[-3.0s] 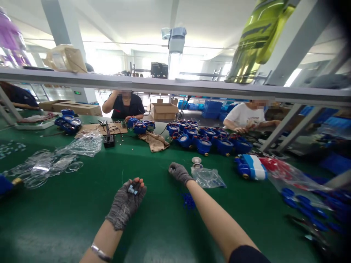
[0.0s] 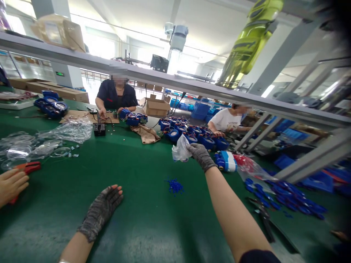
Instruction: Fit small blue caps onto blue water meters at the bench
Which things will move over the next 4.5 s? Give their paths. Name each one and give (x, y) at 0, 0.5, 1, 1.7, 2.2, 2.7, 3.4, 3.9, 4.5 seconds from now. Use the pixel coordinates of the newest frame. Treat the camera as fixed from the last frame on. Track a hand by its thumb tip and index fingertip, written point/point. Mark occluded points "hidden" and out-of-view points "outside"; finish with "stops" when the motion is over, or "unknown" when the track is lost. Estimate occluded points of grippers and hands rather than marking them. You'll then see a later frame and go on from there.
clear plastic zip bag: (182, 149) (148, 166) (137, 174) (145, 167) (139, 172) (141, 175) (142, 171) (146, 164) (149, 165)
left hand: (113, 193)/(116, 188) (125, 165)/(129, 166) (111, 167)/(114, 170) (117, 170)/(123, 173) (122, 178)/(120, 181) (123, 185)/(122, 183) (117, 184)/(120, 176) (126, 190)/(127, 181) (128, 189)/(128, 187)
right hand: (186, 146)/(186, 150) (159, 160)/(161, 161) (152, 168)/(151, 166) (159, 162)/(158, 165) (163, 160)/(152, 165) (158, 170)/(154, 167) (155, 168)/(156, 169) (155, 158)/(154, 156) (160, 156)/(160, 160)

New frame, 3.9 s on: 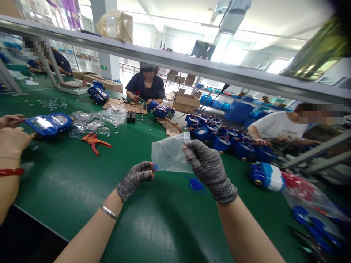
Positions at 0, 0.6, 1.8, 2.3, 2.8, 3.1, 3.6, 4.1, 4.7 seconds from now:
clear plastic zip bag: (172, 154) (175, 156) (209, 162) (200, 157) stops
left hand: (152, 172)/(153, 165) (153, 172)/(153, 171) (146, 169)/(145, 168) (147, 171)/(145, 167) (148, 171)/(147, 167) (147, 171)/(148, 167) (144, 169)/(147, 166) (143, 168)/(147, 166) (143, 172)/(148, 167)
right hand: (186, 149)/(184, 147) (190, 149)/(190, 152) (216, 168)/(213, 164) (203, 176)/(203, 171) (185, 181)/(184, 173) (191, 178)/(189, 173) (197, 195)/(204, 180) (208, 191)/(205, 187) (205, 186)/(202, 186)

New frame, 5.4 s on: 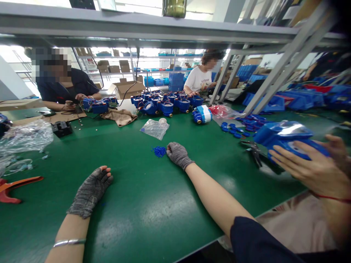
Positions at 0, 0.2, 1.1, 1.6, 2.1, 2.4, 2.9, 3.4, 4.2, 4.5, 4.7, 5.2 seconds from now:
blue water meter: (291, 142) (291, 142) (208, 168) (149, 186) (142, 184) (141, 184) (141, 185) (141, 183) (143, 187) (143, 186) (141, 184) (137, 187)
left hand: (102, 174)/(104, 168) (102, 173)/(104, 168) (102, 171)/(105, 166) (144, 171)/(140, 157) (136, 175)/(133, 161) (135, 176)/(134, 162) (133, 173)/(134, 162) (133, 173)/(133, 162) (133, 175)/(132, 165) stops

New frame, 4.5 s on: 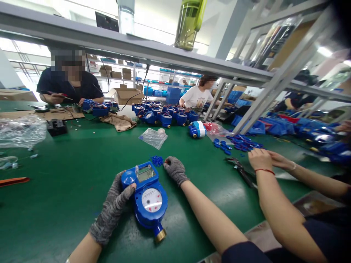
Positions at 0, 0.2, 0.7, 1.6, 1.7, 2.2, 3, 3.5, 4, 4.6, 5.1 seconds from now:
blue water meter: (148, 194) (147, 192) (147, 194) (138, 190) (138, 191) (134, 198) stops
left hand: (134, 182)/(131, 171) (134, 183)/(131, 171) (134, 183)/(131, 171) (133, 184)/(130, 172) (133, 184)/(130, 173) (124, 180)/(129, 170) (126, 178)/(129, 167) (126, 177)/(125, 166) (128, 177)/(127, 165) (126, 177)/(123, 166) (126, 190)/(112, 180)
right hand: (165, 163)/(166, 162) (165, 162)/(166, 163) (164, 169)/(163, 170) (133, 213)/(135, 206) (131, 213)/(135, 205) (167, 160)/(166, 159) (167, 164)/(166, 166) (151, 174)/(150, 175) (151, 180)/(151, 179) (145, 176)/(142, 174) (165, 158)/(163, 157)

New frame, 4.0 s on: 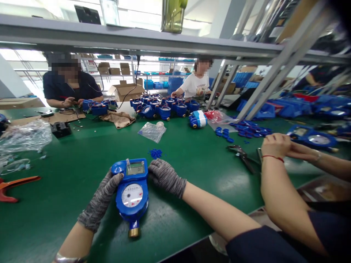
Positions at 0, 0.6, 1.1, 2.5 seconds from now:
blue water meter: (132, 188) (130, 189) (131, 189) (131, 205)
left hand: (123, 171)/(124, 161) (122, 171)/(121, 162) (123, 183)/(113, 175) (122, 187)/(128, 181)
right hand: (149, 173)/(149, 172) (144, 170)/(141, 167) (164, 151)/(163, 151) (155, 184)/(152, 182)

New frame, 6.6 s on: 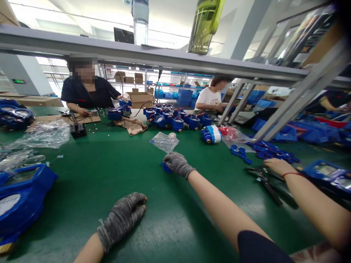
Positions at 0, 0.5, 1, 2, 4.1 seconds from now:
left hand: (144, 205)/(146, 200) (141, 204)/(145, 198) (141, 204)/(145, 199) (141, 204)/(140, 195) unknown

